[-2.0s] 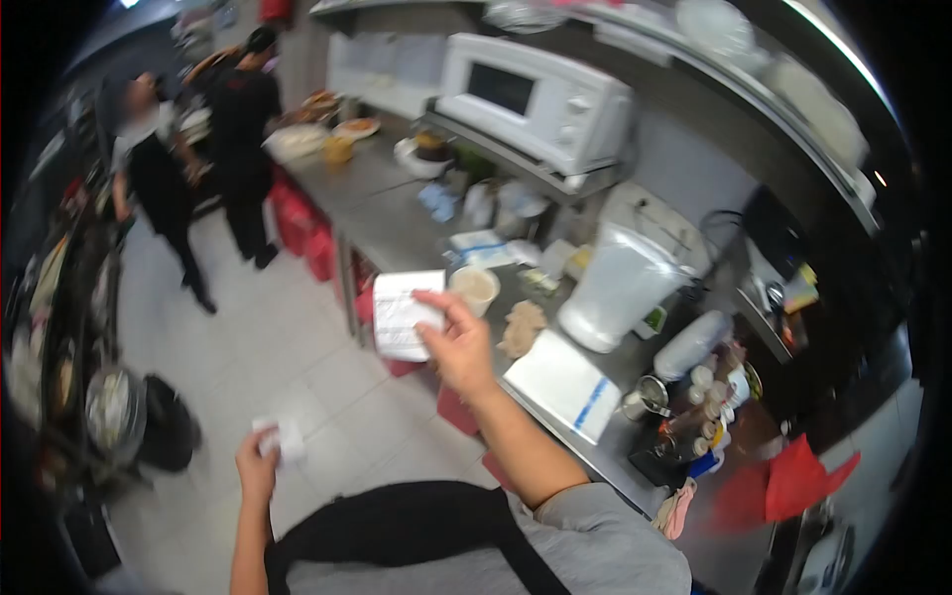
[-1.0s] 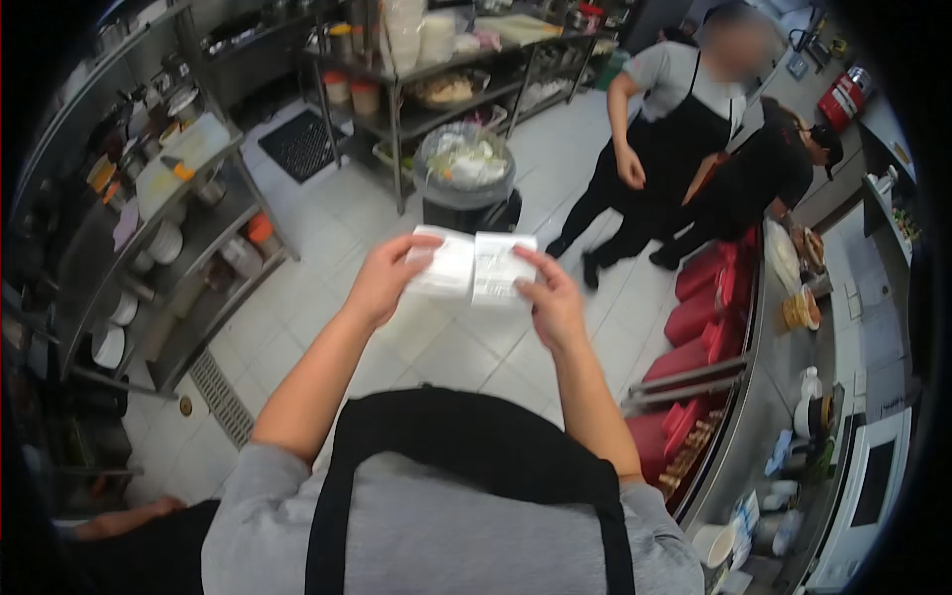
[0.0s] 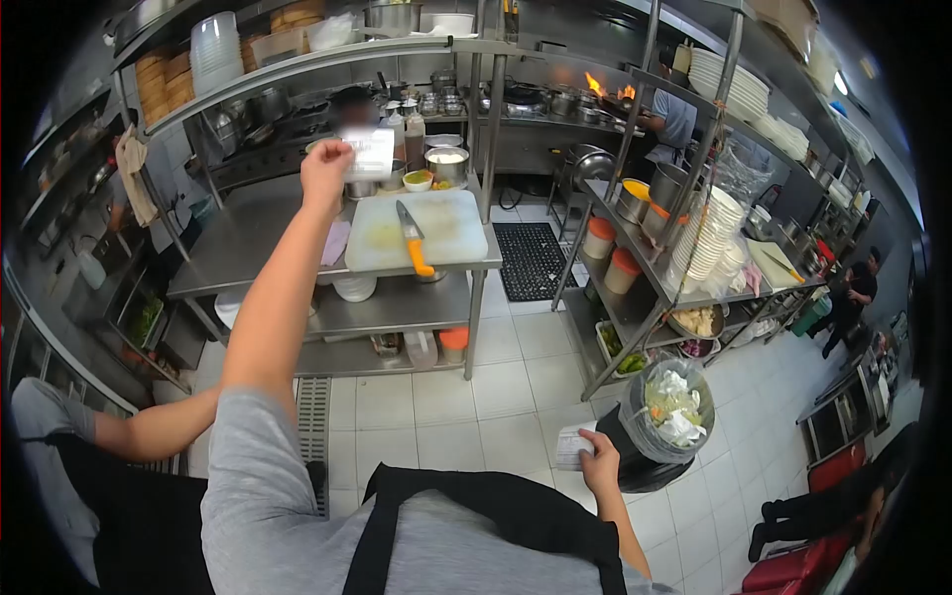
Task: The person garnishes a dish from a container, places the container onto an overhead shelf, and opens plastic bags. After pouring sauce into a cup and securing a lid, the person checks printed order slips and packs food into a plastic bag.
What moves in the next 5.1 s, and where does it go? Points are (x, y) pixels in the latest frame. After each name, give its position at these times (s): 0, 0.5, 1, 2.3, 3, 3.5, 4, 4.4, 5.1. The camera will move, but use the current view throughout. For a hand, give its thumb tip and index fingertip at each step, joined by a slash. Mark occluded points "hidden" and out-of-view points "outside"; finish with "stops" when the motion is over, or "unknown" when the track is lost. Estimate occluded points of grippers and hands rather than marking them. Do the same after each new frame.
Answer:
white printed order slip: (369, 155) (381, 70) (373, 61) hidden hidden hidden hidden hidden hidden
white printed order slip: (574, 445) (612, 386) (604, 396) (796, 481) (838, 407) (845, 268) (824, 205) hidden hidden
left hand: (350, 155)/(348, 148) (368, 69)/(365, 65) (359, 57)/(353, 56) (794, 463)/(798, 459) (834, 393)/(835, 390) (792, 323)/(792, 320) (795, 312)/(795, 312) (810, 327)/(810, 326) (844, 430)/(844, 433)
right hand: (585, 454)/(584, 434) (619, 394)/(621, 376) (606, 404)/(614, 387) (798, 496)/(801, 495) (842, 413)/(843, 411) (846, 278)/(845, 274) (822, 210)/(822, 209) (805, 218)/(799, 215) (835, 338)/(834, 344)

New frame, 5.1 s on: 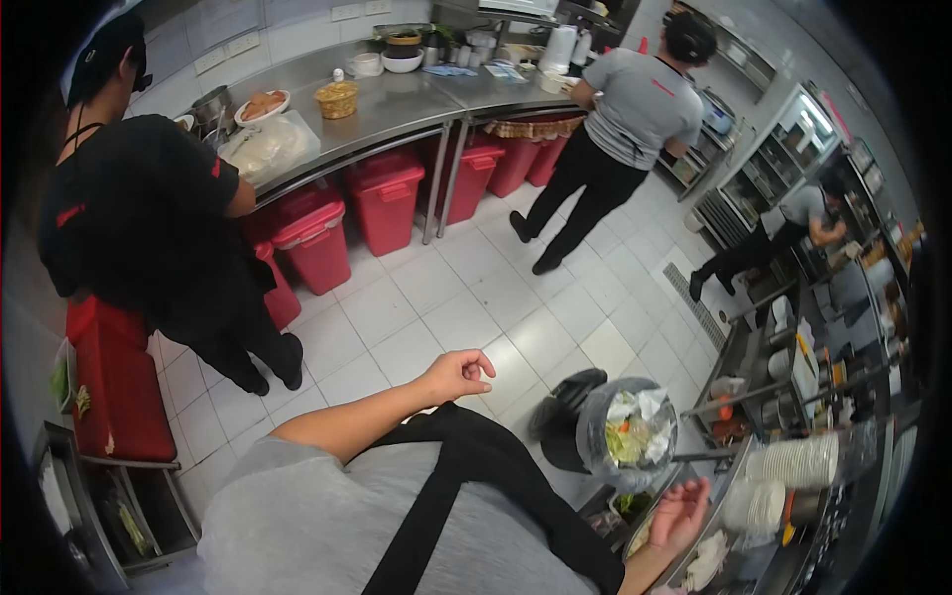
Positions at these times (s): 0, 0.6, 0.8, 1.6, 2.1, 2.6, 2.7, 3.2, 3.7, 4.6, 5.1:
small white bowl: hidden hidden hidden hidden hidden hidden (584, 49) (584, 49) (587, 47) (600, 47) (630, 84)
left hand: (486, 389)/(489, 378) (544, 267)/(551, 251) (553, 247)/(555, 235) (653, 203)/(654, 204) (641, 239)/(636, 242) (670, 166)/(667, 168) (667, 164)/(665, 165) (677, 116)/(677, 118) (606, 54)/(604, 53) (615, 47)/(614, 47) (640, 84)/(641, 83)
right hand: (706, 492)/(704, 477) (581, 432)/(584, 431) (604, 391)/(608, 391) (687, 332)/(686, 339) (714, 241)/(713, 242) (708, 229)/(707, 232) (707, 229)/(706, 232) (696, 170)/(695, 171) (677, 154)/(677, 156) (673, 114)/(673, 114) (660, 97)/(659, 96)

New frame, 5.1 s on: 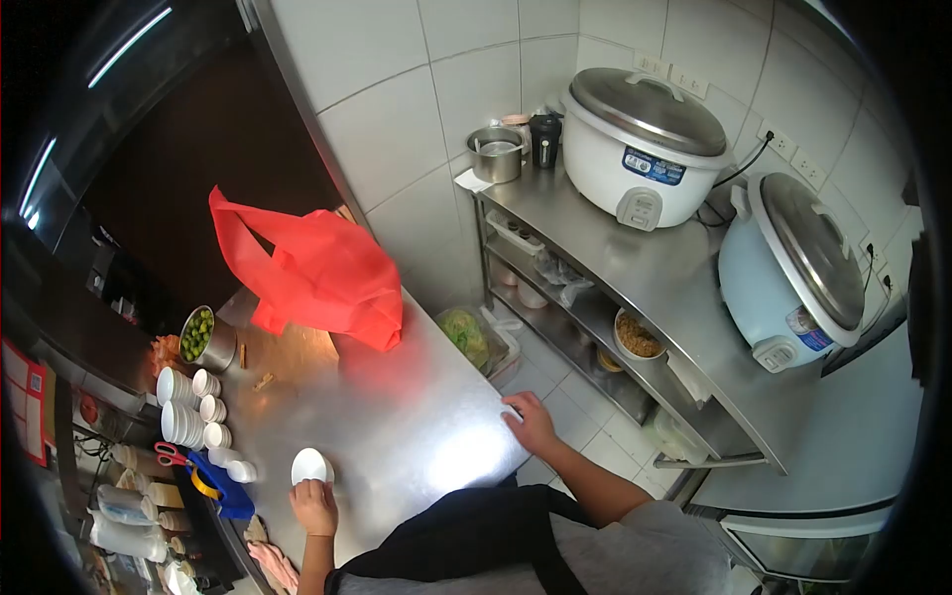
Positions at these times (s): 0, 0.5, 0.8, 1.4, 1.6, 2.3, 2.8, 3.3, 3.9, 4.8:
left hand: (328, 484)/(321, 488) (362, 496)/(331, 486) (439, 434)/(410, 425) (445, 408)/(413, 407) (441, 409)/(407, 411) (433, 408)/(403, 413) stops
right hand: (505, 417)/(506, 402) (494, 424)/(498, 406) (534, 409)/(527, 401) (527, 250)/(523, 248) (535, 250)/(530, 248) (531, 252)/(527, 249) (531, 252)/(530, 249) (507, 248)/(505, 245) (526, 249)/(527, 246) (527, 247)/(524, 246)

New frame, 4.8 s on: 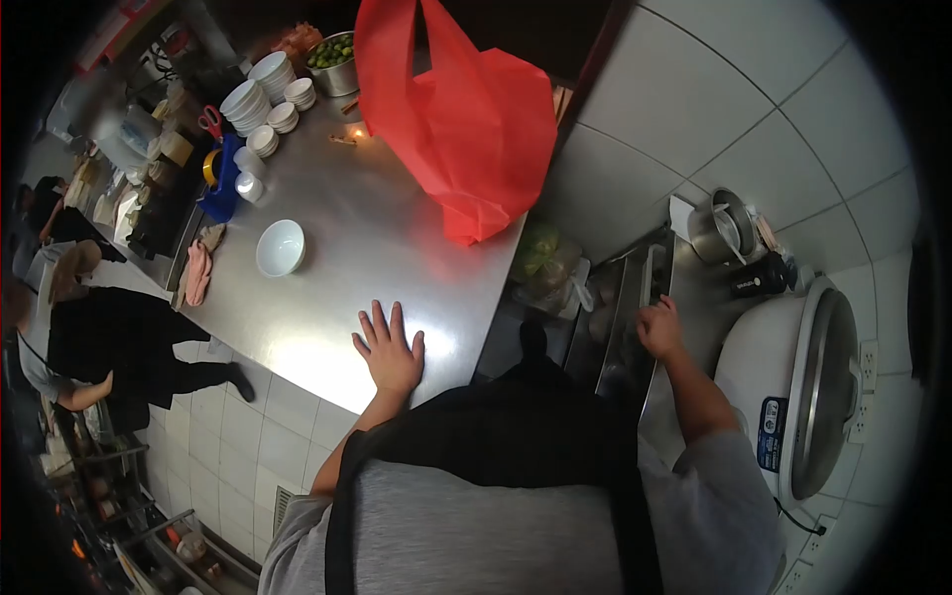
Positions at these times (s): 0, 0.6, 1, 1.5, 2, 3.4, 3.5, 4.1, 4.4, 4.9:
red carrier bag: (469, 131) (469, 131) (469, 131) (452, 129) (336, 147) (330, 131) stops
left hand: (420, 335)/(396, 306) (419, 331)/(395, 303) (420, 329)/(392, 301) (491, 217)/(468, 199) (386, 211)/(367, 205) (451, 106)/(437, 90) (451, 108)/(437, 91) (442, 107)/(435, 99) (441, 109)/(435, 100) (444, 117)/(438, 106)
right hand: (642, 323)/(642, 320) (642, 327)/(641, 322) (642, 331)/(642, 326) (544, 136)/(524, 148) (438, 111)/(431, 124) (432, 74)/(421, 72) (430, 75)/(419, 73) (400, 85)/(394, 88) stops

